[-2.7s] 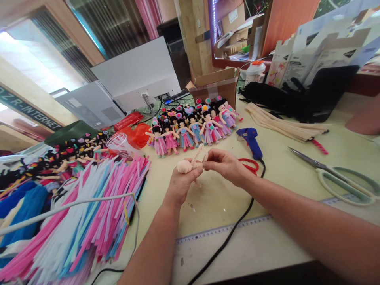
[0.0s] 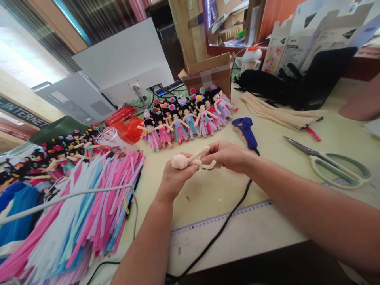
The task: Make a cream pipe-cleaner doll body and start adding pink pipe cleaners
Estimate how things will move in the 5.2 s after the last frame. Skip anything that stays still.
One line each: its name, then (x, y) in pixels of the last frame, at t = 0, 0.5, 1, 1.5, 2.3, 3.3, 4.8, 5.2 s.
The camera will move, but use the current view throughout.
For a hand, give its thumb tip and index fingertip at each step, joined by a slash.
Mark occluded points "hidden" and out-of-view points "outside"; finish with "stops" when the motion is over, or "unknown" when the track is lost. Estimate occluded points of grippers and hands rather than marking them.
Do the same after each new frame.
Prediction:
left hand: (199, 167)/(195, 162) (199, 168)/(196, 163) (197, 164)/(193, 159) (197, 164)/(193, 160) (197, 164)/(194, 160) (198, 164)/(196, 164) (185, 150)/(189, 163) (194, 156)/(193, 158)
right hand: (199, 163)/(202, 163) (200, 164)/(202, 163) (199, 163)/(198, 161) (199, 163)/(198, 161) (198, 162)/(198, 160) (197, 161)/(201, 165) (200, 154)/(199, 158) (197, 157)/(196, 161)

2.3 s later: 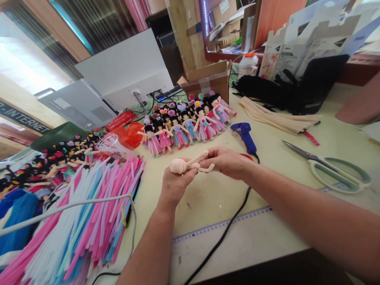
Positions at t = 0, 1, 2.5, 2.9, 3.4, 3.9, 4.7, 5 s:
left hand: (197, 170)/(194, 165) (198, 170)/(196, 170) (184, 156)/(189, 169) (194, 162)/(193, 164) (197, 165)/(198, 168) (198, 165)/(197, 168) (200, 171)/(195, 165) (199, 174)/(195, 167)
right hand: (198, 168)/(198, 166) (197, 168)/(201, 171) (200, 160)/(199, 164) (197, 163)/(196, 167) (197, 162)/(200, 162) (195, 163)/(199, 162) (196, 166)/(202, 165) (195, 170)/(200, 167)

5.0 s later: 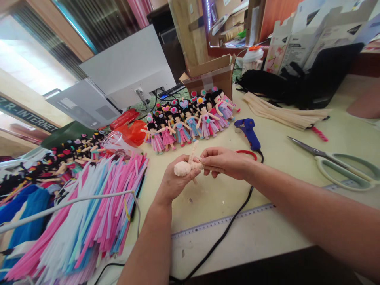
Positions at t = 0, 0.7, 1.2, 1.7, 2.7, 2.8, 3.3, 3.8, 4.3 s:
left hand: (202, 170)/(197, 163) (189, 153)/(195, 163) (198, 160)/(199, 163) (198, 160)/(199, 162) (203, 163)/(199, 162) stops

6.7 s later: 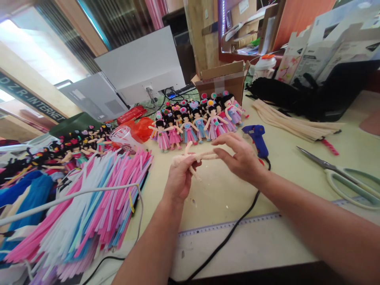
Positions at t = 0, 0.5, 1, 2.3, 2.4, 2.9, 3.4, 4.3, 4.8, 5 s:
cream pipe-cleaner doll body: (193, 157) (186, 154) (179, 153) (180, 154) stops
blue hot glue gun: (257, 136) (257, 136) (257, 136) (225, 150) stops
red-handled scissors: (260, 162) (241, 168) (236, 167) (233, 175) stops
left hand: (197, 156)/(196, 158) (189, 153)/(186, 157) (186, 152)/(184, 155) (186, 153)/(188, 157) (187, 153)/(188, 156) (188, 154)/(190, 157) (188, 153)/(191, 157) (187, 152)/(188, 155) stops
right hand: (214, 150)/(211, 150) (230, 159)/(231, 158) (225, 161)/(225, 160) (214, 161)/(216, 162) (213, 162)/(214, 162) (213, 161)/(209, 161) (213, 160)/(214, 164) stops

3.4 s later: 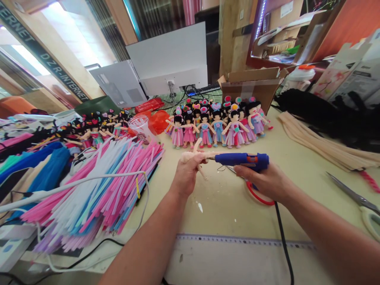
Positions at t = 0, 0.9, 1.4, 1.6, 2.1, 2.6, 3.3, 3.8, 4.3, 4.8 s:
blue hot glue gun: (248, 161) (249, 160) (249, 161) (249, 161) (248, 160) (248, 161) (277, 144) (277, 152) stops
red-handled scissors: (252, 188) (252, 188) (252, 188) (252, 188) (252, 188) (252, 188) (252, 188) (252, 188) (250, 186) (233, 177)
right hand: (232, 168)/(231, 171) (232, 167)/(233, 171) (232, 167)/(232, 171) (232, 167)/(232, 171) (232, 167)/(232, 171) (233, 167)/(233, 172) (253, 150)/(258, 159) (271, 152)/(282, 145) (244, 170)/(245, 172) (231, 171)/(227, 166)

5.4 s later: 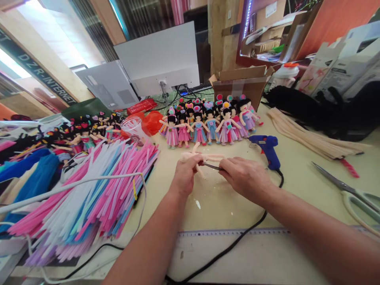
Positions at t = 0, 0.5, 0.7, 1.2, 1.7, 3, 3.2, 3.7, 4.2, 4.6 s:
red-handled scissors: (217, 168) (220, 167) (221, 166) (229, 174) (231, 177) (231, 177) (231, 177) (233, 179) (236, 182) (244, 179)

